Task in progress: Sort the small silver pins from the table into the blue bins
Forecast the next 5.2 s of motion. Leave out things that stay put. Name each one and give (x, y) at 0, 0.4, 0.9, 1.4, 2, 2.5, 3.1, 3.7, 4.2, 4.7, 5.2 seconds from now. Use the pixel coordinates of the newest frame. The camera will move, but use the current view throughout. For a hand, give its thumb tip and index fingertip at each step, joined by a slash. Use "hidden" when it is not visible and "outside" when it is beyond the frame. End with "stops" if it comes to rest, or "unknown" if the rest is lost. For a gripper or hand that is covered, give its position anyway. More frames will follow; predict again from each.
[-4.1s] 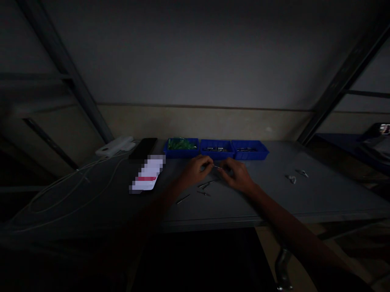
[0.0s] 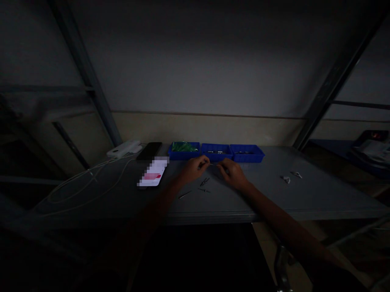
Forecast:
small silver pin: (214, 164) (214, 165) (215, 163) (215, 164) (216, 163) (221, 159) (248, 144) hidden hidden hidden hidden
small silver pin: (203, 182) (203, 182) (203, 182) (203, 182) (203, 182) (203, 182) hidden hidden (204, 172) (208, 170) (211, 164)
small silver pin: (205, 182) (205, 182) (205, 182) (205, 182) (205, 182) (205, 182) hidden hidden hidden hidden (199, 165)
left hand: (209, 164)/(210, 165) (209, 164)/(208, 167) (210, 164)/(210, 167) (210, 165)/(211, 164) (211, 165)/(212, 164) (211, 172)/(212, 169) (204, 183)/(207, 176) (201, 177)/(205, 173) (205, 173)/(207, 172) (206, 169)/(205, 171) (206, 165)/(206, 165)
right hand: (218, 167)/(218, 168) (218, 167)/(218, 168) (218, 168)/(218, 168) (219, 166)/(219, 168) (219, 167)/(217, 168) (226, 160)/(225, 162) (250, 143)/(252, 141) (219, 163)/(218, 164) (211, 175)/(213, 174) (212, 174)/(212, 172) (214, 167)/(213, 169)

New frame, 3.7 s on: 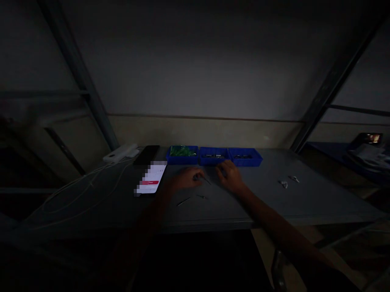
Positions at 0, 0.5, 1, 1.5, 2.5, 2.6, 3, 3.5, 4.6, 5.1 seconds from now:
small silver pin: hidden (202, 177) (206, 176) (209, 170) (210, 169) (210, 168) (210, 168) (209, 169) (246, 158) hidden
left hand: (200, 182)/(203, 178) (203, 178)/(205, 177) (204, 174)/(204, 176) (204, 170)/(204, 170) (205, 169)/(206, 169) (205, 169)/(206, 169) (205, 168)/(205, 170) (203, 167)/(203, 170) (185, 173)/(192, 171) (193, 175)/(195, 175)
right hand: (217, 168)/(216, 169) (209, 180)/(211, 179) (211, 179)/(210, 177) (212, 172)/(211, 174) (215, 170)/(213, 172) (215, 170)/(213, 172) (215, 170)/(214, 171) (214, 171)/(214, 172) (249, 154)/(249, 154) (220, 166)/(220, 165)

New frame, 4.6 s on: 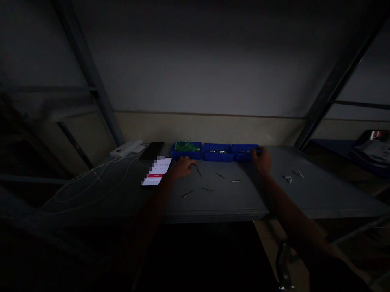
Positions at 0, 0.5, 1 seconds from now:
small silver pin: (199, 171) (199, 169) (214, 166)
left hand: (190, 168)/(197, 166) (197, 170)/(199, 170) (209, 166)/(210, 168)
right hand: (253, 149)/(253, 150) (224, 161)/(224, 160) (217, 170)/(216, 168)

